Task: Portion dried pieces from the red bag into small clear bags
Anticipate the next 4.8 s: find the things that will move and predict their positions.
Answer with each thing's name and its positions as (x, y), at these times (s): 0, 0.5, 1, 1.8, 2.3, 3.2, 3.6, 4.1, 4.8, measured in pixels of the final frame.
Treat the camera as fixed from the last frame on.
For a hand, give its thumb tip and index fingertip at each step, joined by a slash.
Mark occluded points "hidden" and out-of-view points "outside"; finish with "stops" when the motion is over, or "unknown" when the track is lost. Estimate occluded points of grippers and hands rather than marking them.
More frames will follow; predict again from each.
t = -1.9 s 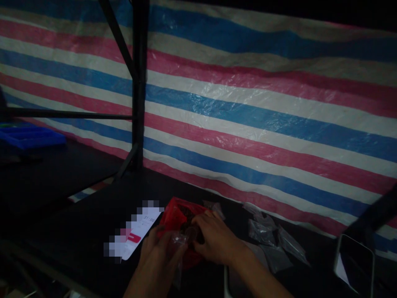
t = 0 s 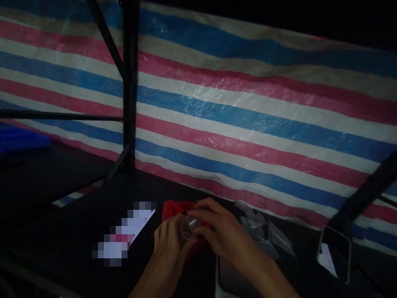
small clear zip bag: (185, 233) (172, 254) (159, 261) (173, 249) (156, 247) (140, 245) (158, 243) (166, 243) (154, 264)
small clear scoop cup: (194, 224) (190, 231) (182, 238) (180, 239) (184, 223) (176, 236) (181, 230) (171, 236) (179, 239)
left hand: (186, 233)/(185, 218) (174, 244)/(170, 241) (161, 242)/(158, 239) (178, 251)/(170, 234) (169, 236)/(154, 232) (156, 235)/(145, 228) (171, 232)/(164, 232) (174, 238)/(171, 234) (164, 250)/(153, 253)
right hand: (199, 224)/(183, 216) (199, 237)/(184, 234) (185, 247)/(174, 240) (187, 245)/(165, 242) (189, 228)/(178, 221) (178, 241)/(170, 232) (183, 232)/(177, 224) (176, 240)/(158, 237) (187, 243)/(171, 236)

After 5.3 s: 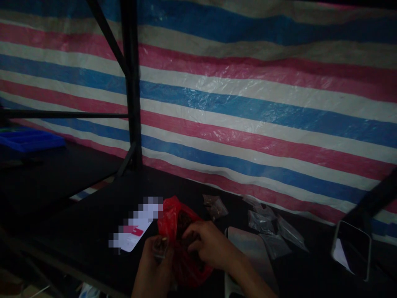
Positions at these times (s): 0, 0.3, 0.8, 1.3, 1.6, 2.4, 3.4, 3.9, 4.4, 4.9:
red plastic bag of dried pieces: (184, 240) (184, 240) (184, 240) (184, 240) (184, 240) (184, 240) (184, 240) (202, 231) (199, 234) (204, 228)
small clear zip bag: (161, 249) (173, 239) (181, 238) (186, 234) (191, 232) (187, 226) (245, 254) (249, 248) (249, 248) (246, 254)
small clear scoop cup: (191, 234) (194, 235) (199, 226) (194, 231) hidden hidden hidden (211, 231) stops
left hand: (177, 236)/(165, 241) (187, 226)/(178, 231) (182, 232)/(181, 228) (193, 233)/(191, 222) (200, 231)/(199, 219) (188, 228)/(184, 206) (232, 263)/(236, 239) (170, 240)/(185, 231) (175, 242)/(176, 228) (196, 246)/(202, 239)
right hand: (192, 251)/(179, 244) (193, 240)/(190, 231) (199, 230)/(200, 221) (201, 238)/(184, 232) (207, 236)/(188, 233) (195, 228)/(191, 226) (263, 239)/(258, 236) (221, 265)/(208, 248) (226, 234)/(217, 223) (262, 239)/(258, 238)

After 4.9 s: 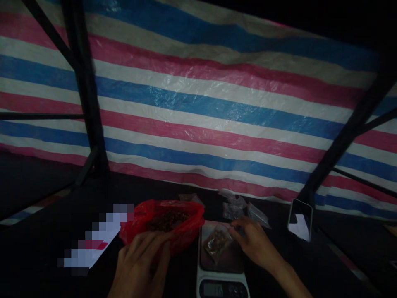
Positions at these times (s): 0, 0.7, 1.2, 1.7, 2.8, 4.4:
small clear zip bag: (218, 243) (184, 242) (157, 241) (153, 246) (212, 247) (215, 243)
right hand: (231, 227)/(229, 227) (179, 215)/(172, 214) (182, 222)/(176, 222) (185, 228)/(182, 235) (219, 229)/(217, 233) (224, 230)/(222, 236)

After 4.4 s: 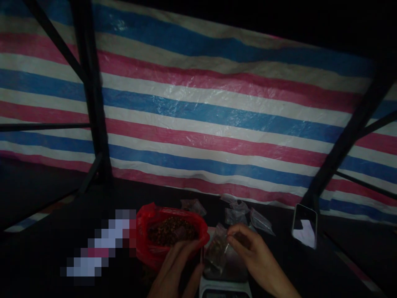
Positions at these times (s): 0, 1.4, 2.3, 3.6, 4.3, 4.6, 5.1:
small clear zip bag: (217, 248) (182, 256) (183, 252) (201, 210) (202, 210) (203, 211) (203, 213)
right hand: (226, 235)/(225, 241) (187, 237)/(187, 247) (191, 238)/(189, 247) (205, 200)/(204, 209) (206, 203)/(204, 209) stops

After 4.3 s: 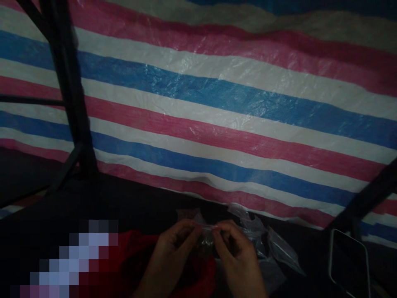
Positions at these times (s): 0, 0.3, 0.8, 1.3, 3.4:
left hand: (207, 227)/(204, 232) (209, 232)/(207, 236) (207, 235)/(208, 248) (206, 233)/(211, 245) unknown
right hand: (213, 229)/(210, 237) (213, 231)/(210, 240) (214, 233)/(210, 242) (217, 233)/(214, 238) (218, 242)/(215, 224)

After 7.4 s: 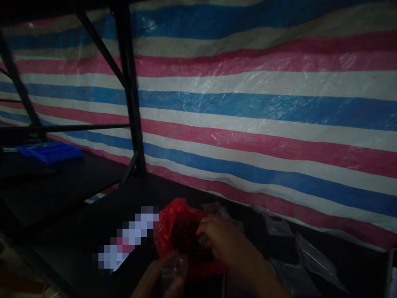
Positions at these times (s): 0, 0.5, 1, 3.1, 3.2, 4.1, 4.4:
small clear scoop cup: (203, 239) (200, 236) (196, 232) (190, 243) (190, 237) (198, 225) (197, 217)
small clear zip bag: hidden hidden hidden hidden hidden (187, 233) (177, 235)
right hand: (211, 245)/(194, 241) (211, 257)/(190, 254) (203, 242)/(189, 232) (197, 251)/(183, 244) (200, 243)/(187, 235) (202, 227)/(189, 226) (202, 224)/(193, 215)

